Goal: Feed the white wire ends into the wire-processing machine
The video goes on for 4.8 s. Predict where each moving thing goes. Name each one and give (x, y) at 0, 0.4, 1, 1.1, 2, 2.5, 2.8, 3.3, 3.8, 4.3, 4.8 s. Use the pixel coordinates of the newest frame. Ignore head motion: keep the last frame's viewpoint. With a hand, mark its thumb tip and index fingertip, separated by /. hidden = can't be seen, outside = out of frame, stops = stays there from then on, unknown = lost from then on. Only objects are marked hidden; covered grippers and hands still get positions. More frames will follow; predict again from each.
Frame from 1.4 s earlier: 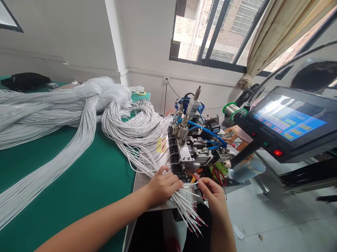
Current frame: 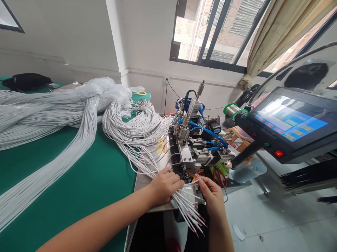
single white wire: (190, 183) (190, 183) (189, 183) (189, 183) (190, 177) (189, 177) (188, 176) stops
left hand: (175, 186)/(181, 186) (176, 186)/(181, 186) (175, 187)/(181, 186) (176, 187)/(181, 186) (178, 181)/(186, 177) (179, 181)/(186, 177) (178, 180)/(183, 176) (176, 180)/(182, 175) (173, 184)/(184, 175) (173, 185)/(185, 175) (173, 185)/(187, 175)
right hand: (200, 180)/(196, 181) (199, 179)/(196, 181) (198, 179)/(195, 180) (198, 179)/(195, 180) (199, 175)/(195, 173) (198, 176)/(193, 175) (198, 174)/(192, 175) (191, 173)/(192, 178) stops

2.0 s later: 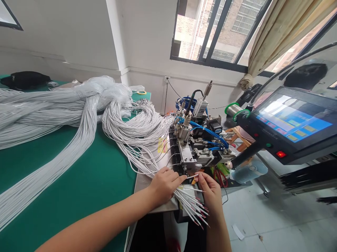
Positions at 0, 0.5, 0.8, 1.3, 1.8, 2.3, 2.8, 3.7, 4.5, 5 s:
left hand: (178, 181)/(187, 177) (180, 182)/(186, 178) (178, 181)/(184, 176) (177, 181)/(182, 175) (173, 184)/(184, 175) (173, 186)/(186, 176) (173, 186)/(188, 176) (174, 182)/(179, 170) (180, 186)/(187, 180) (180, 183)/(180, 183)
right hand: (199, 176)/(196, 174) (198, 177)/(194, 176) (199, 175)/(193, 175) (191, 173)/(192, 179) (191, 173)/(193, 180) (191, 173)/(193, 181) (191, 172)/(192, 179) (199, 183)/(197, 190) (196, 188)/(193, 184) (198, 179)/(194, 178)

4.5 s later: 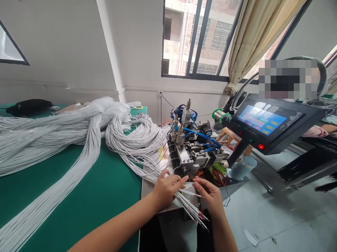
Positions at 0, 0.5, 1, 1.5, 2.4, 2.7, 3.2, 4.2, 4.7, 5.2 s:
single white wire: (189, 183) (188, 179) (188, 177) (186, 177) (184, 177) hidden hidden hidden hidden hidden
left hand: (181, 185)/(187, 178) (182, 182)/(182, 183) (179, 180)/(184, 177) (177, 184)/(183, 178) (176, 184)/(180, 178) (176, 183)/(180, 172) (177, 184)/(182, 180) stops
right hand: (195, 184)/(193, 182) (197, 177)/(193, 177) (193, 176)/(192, 179) (190, 174)/(193, 180) (194, 174)/(196, 182) (196, 175)/(196, 182) (196, 175)/(197, 182) (195, 176)/(196, 183) (194, 176)/(195, 183) (199, 186)/(195, 189)

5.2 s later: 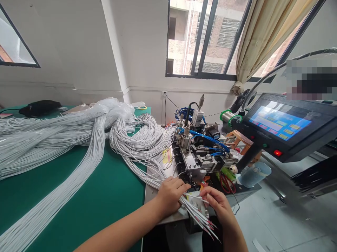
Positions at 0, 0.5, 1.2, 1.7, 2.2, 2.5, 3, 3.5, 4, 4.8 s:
single white wire: (194, 197) (196, 189) (194, 187) (195, 187) (193, 183) (193, 183) (195, 182) (195, 183) (190, 184) hidden
left hand: (181, 193)/(190, 188) (187, 195)/(193, 188) (185, 190)/(188, 189) (183, 190)/(190, 184) (181, 189)/(187, 182) (179, 192)/(188, 182) (177, 194)/(194, 183) (179, 195)/(191, 183) (181, 190)/(186, 188) (179, 193)/(190, 187)
right hand: (207, 196)/(202, 198) (205, 186)/(202, 185) (204, 183)/(199, 181) (203, 185)/(199, 187) (199, 182)/(198, 186) (198, 180)/(197, 186) (197, 180)/(200, 188) (199, 182)/(200, 190) (210, 193)/(208, 198) (205, 201)/(203, 202)

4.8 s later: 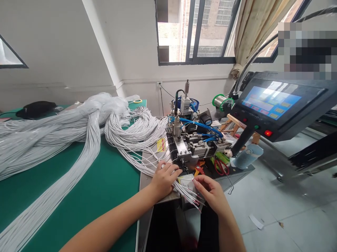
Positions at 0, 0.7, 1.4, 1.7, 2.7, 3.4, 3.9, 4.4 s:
single white wire: (186, 179) (187, 177) (187, 177) (187, 177) (188, 174) (187, 173) (186, 168) (186, 167)
right hand: (195, 182)/(193, 183) (193, 178)/(193, 181) (194, 178)/(193, 182) (194, 178)/(194, 182) (195, 174)/(195, 177) (195, 170)/(194, 174) (190, 167)/(190, 170) (189, 164)/(191, 170)

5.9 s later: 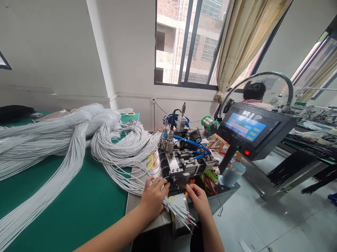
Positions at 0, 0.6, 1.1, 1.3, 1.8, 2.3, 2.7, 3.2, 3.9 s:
single white wire: hidden (177, 202) (180, 189) (179, 189) (179, 189) (177, 191) (178, 187) stops
left hand: (167, 190)/(171, 185) (168, 192)/(175, 186) (172, 195)/(174, 191) (172, 196)/(173, 193) (170, 193)/(172, 193) (168, 193)/(170, 194) (164, 198)/(173, 189) stops
right hand: (187, 186)/(188, 194) (174, 203)/(169, 199) (188, 186)/(186, 186) (186, 186)/(184, 187) (187, 185)/(185, 185) (186, 186)/(183, 187) (182, 186)/(181, 189) stops

